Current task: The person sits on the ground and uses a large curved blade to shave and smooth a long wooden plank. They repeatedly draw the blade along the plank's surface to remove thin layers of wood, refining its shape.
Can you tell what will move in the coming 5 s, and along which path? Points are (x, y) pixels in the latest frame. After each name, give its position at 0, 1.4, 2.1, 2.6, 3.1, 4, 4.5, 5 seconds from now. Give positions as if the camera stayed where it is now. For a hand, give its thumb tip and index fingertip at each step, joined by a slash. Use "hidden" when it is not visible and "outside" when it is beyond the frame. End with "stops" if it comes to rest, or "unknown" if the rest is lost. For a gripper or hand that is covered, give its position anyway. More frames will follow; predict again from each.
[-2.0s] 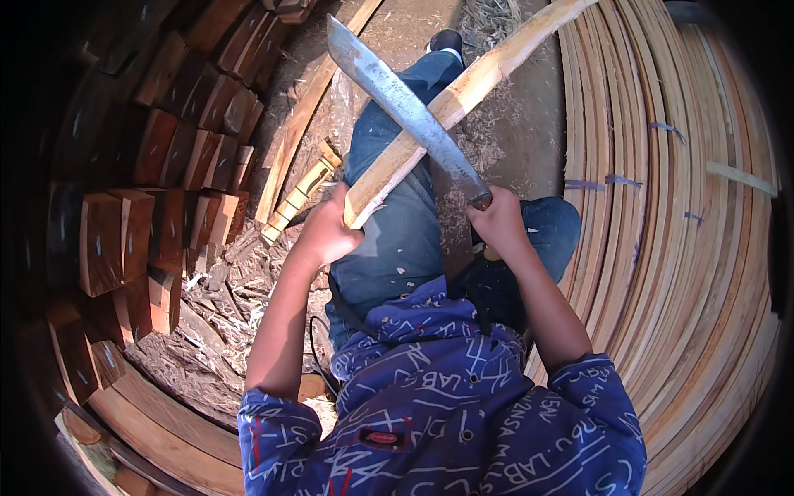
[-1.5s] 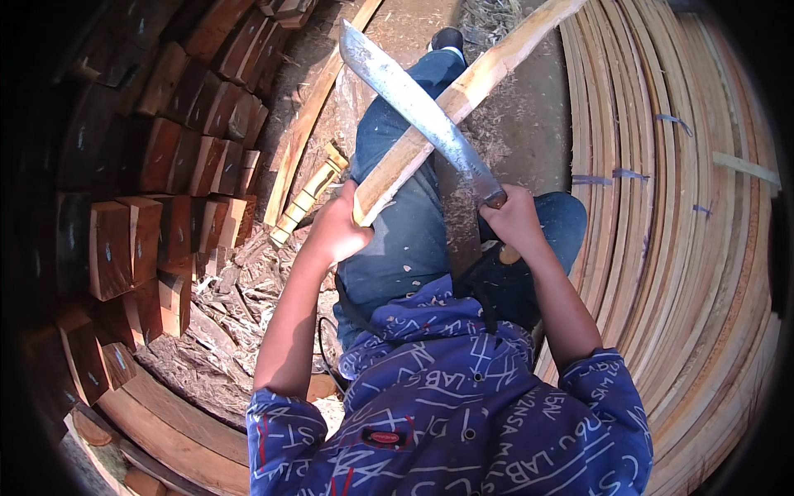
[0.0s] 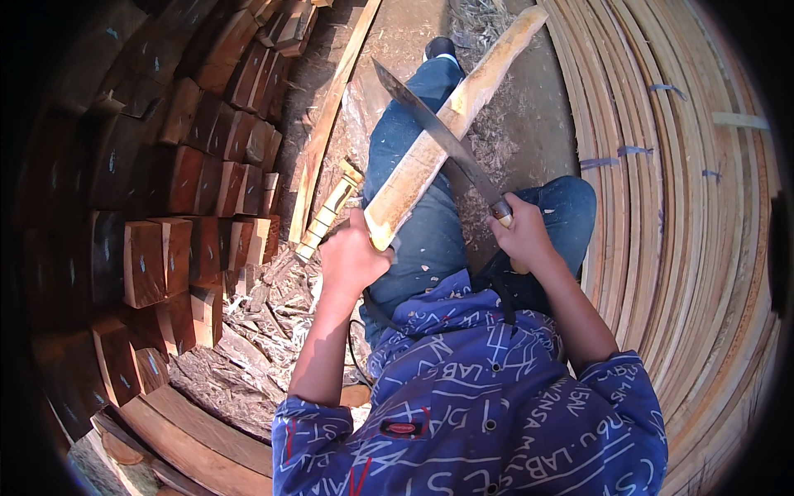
long pale wooden plank: (454, 118) (414, 123) (410, 130) (421, 122) (463, 94) (468, 96) (449, 115) (451, 129)
machete with wooden handle: (449, 145) (400, 175) (419, 141) (388, 155) (457, 80) (477, 95) (487, 122) (495, 157)
left hand: (381, 250)/(361, 226) (374, 260)/(360, 235) (373, 259)/(357, 234) (375, 253)/(361, 226) (378, 248)/(363, 223) (384, 248)/(365, 225) (369, 266)/(336, 263) (362, 264)/(328, 265)
right hand: (492, 217)/(500, 210) (475, 166)/(482, 161) (485, 136)/(493, 131) (462, 175)/(465, 172) (525, 136)/(532, 137) (520, 172)/(529, 175) (496, 205)/(515, 212) (509, 237)/(525, 242)

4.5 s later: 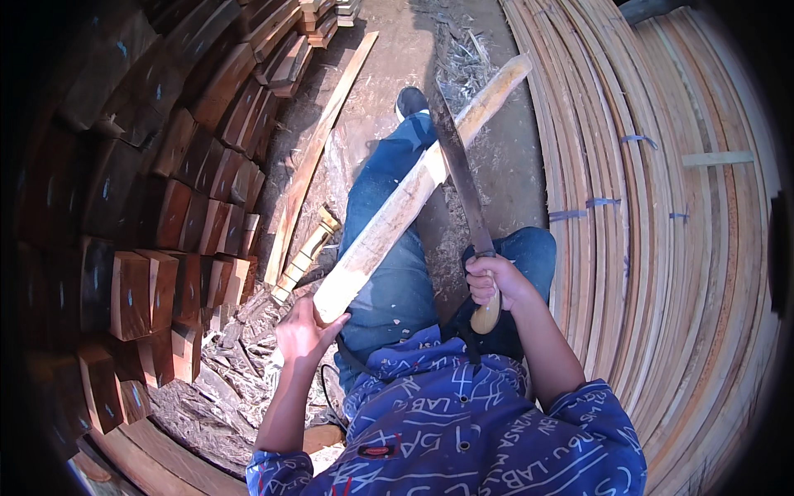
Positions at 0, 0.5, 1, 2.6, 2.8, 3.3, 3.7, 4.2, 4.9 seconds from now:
long pale wooden plank: (428, 176) (429, 189) (433, 188) (452, 185) (447, 178) (445, 183) (443, 183) (442, 180) (442, 175)
machete with wooden handle: (464, 186) (469, 220) (477, 213) (502, 194) (477, 205) (474, 207) (470, 200) (378, 212) (459, 149)
left hand: (346, 316)/(314, 313) (339, 314)/(307, 314) (339, 314)/(312, 315) (336, 325)/(334, 300) (337, 324)/(335, 305) (338, 319)/(336, 300) (340, 319)/(337, 296) (352, 306)/(343, 297) (347, 308)/(343, 293)
right hand: (468, 265)/(485, 272) (479, 295)/(493, 299) (485, 277)/(495, 286) (494, 267)/(509, 277) (487, 274)/(504, 283) (479, 280)/(490, 282) (470, 270)/(479, 278) (454, 266)/(464, 257) (502, 212)/(518, 217)

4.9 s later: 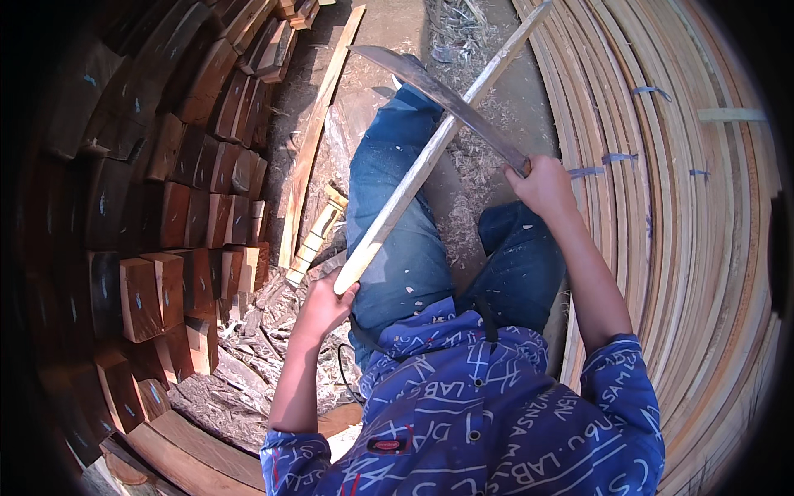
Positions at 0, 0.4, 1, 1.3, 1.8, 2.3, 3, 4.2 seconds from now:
long pale wooden plank: (442, 136) (418, 147) (482, 183) (518, 150) (544, 147) (542, 140) (545, 136) (547, 117)
machete with wooden handle: (457, 108) (397, 200) (482, 148) (466, 178) (606, 76) (470, 206) (461, 210) (463, 177)
left hand: (356, 284)/(352, 268) (342, 309)/(335, 300) (384, 333)/(376, 316) (402, 325)/(394, 315) (405, 326)/(402, 312) (398, 334)/(396, 312) (394, 337)/(393, 310) (403, 327)/(393, 312)
right hand: (510, 171)/(528, 174) (480, 225)/(485, 219) (583, 214)/(596, 206) (566, 237)/(577, 226) (643, 186)/(646, 180) (579, 223)/(584, 202) (570, 231)/(580, 205) (582, 195)/(588, 172)

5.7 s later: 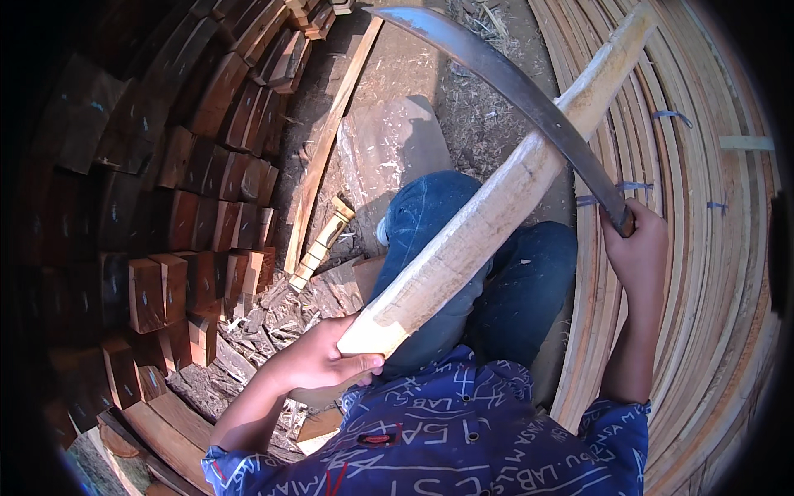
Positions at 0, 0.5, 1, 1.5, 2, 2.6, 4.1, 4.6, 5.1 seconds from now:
long pale wooden plank: (527, 174) (498, 153) (529, 139) (533, 138) (550, 120) (537, 133) (555, 121) (547, 114) (555, 103)
machete with wooden handle: (536, 109) (465, 146) (563, 61) (450, 206) (481, 112) (459, 172) (507, 150) (452, 149) (511, 108)
left hand: (381, 360)/(386, 332) (413, 327)/(410, 303) (411, 337)/(398, 315) (412, 335)/(402, 321) (411, 335)/(405, 318) (410, 336)/(405, 315) (408, 342)/(405, 315) (404, 332)/(402, 313) (406, 336)/(403, 310)
right hand: (607, 217)/(615, 212) (565, 246)/(579, 237) (626, 194)/(635, 192) (581, 225)/(584, 206) (610, 212)/(619, 206) (603, 203)/(610, 188) (636, 212)/(642, 203) (572, 238)/(579, 226) (543, 236)/(545, 233)

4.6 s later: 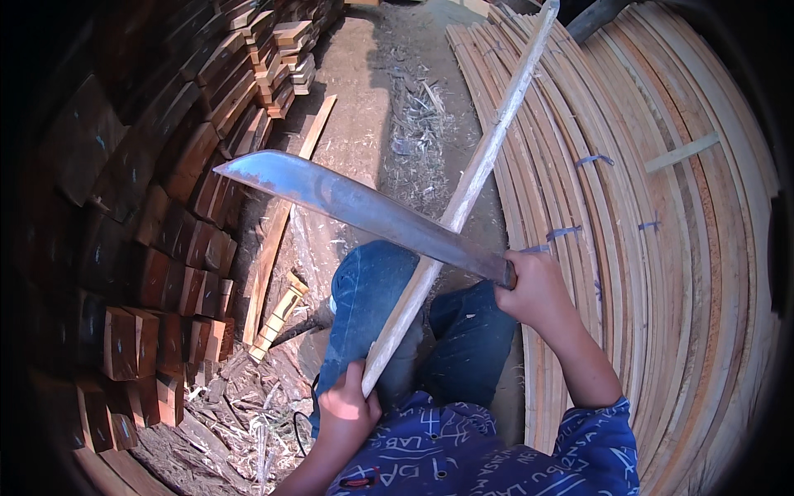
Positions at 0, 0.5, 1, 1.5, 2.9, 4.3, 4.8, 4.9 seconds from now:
long pale wooden plank: (471, 186) (478, 176) (458, 195) (460, 182) (462, 178) (471, 183) (498, 179) (497, 181)
machete with wooden handle: (395, 223) (440, 186) (459, 156) (440, 155) (455, 155) (462, 186) (483, 183) (482, 189)
left hand: (366, 383)/(363, 366) (368, 387)/(363, 364) (370, 380)/(358, 363) (373, 381)/(360, 361) (371, 380)/(354, 357) (375, 379)/(360, 352) (385, 361)/(373, 336) (380, 367)/(371, 343)
right hand: (501, 283)/(506, 272) (474, 283)/(475, 281) (476, 251)/(482, 243) (469, 238)/(479, 223) (487, 247)/(490, 228) (467, 279)/(474, 270) (491, 263)/(495, 244) (486, 272)/(490, 255)

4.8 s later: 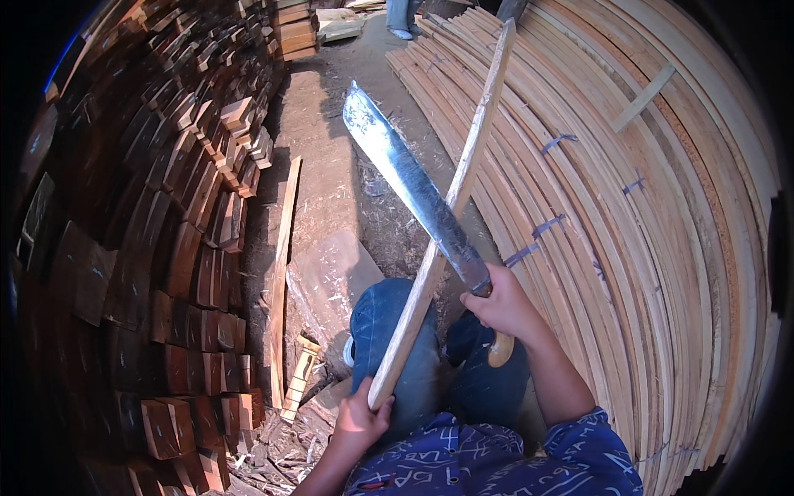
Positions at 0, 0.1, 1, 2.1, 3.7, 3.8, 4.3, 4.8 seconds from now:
long pale wooden plank: (454, 205) (453, 207) (418, 212) (442, 208) (452, 205) (455, 206) stops
machete with wooden handle: (434, 218) (433, 226) (427, 207) (447, 231) (427, 203) (426, 206) (435, 215) (435, 221)
left hand: (390, 402)/(375, 382) (387, 408)/(374, 388) (373, 404)/(359, 386) (365, 400)/(352, 383) (369, 402)/(358, 383) stops
right hand: (461, 292)/(462, 272) (457, 304)/(458, 286) (456, 288)/(458, 262) (488, 311)/(488, 293) (477, 293)/(488, 269) (474, 293)/(485, 270) (488, 293)/(498, 269) (481, 301)/(480, 276)

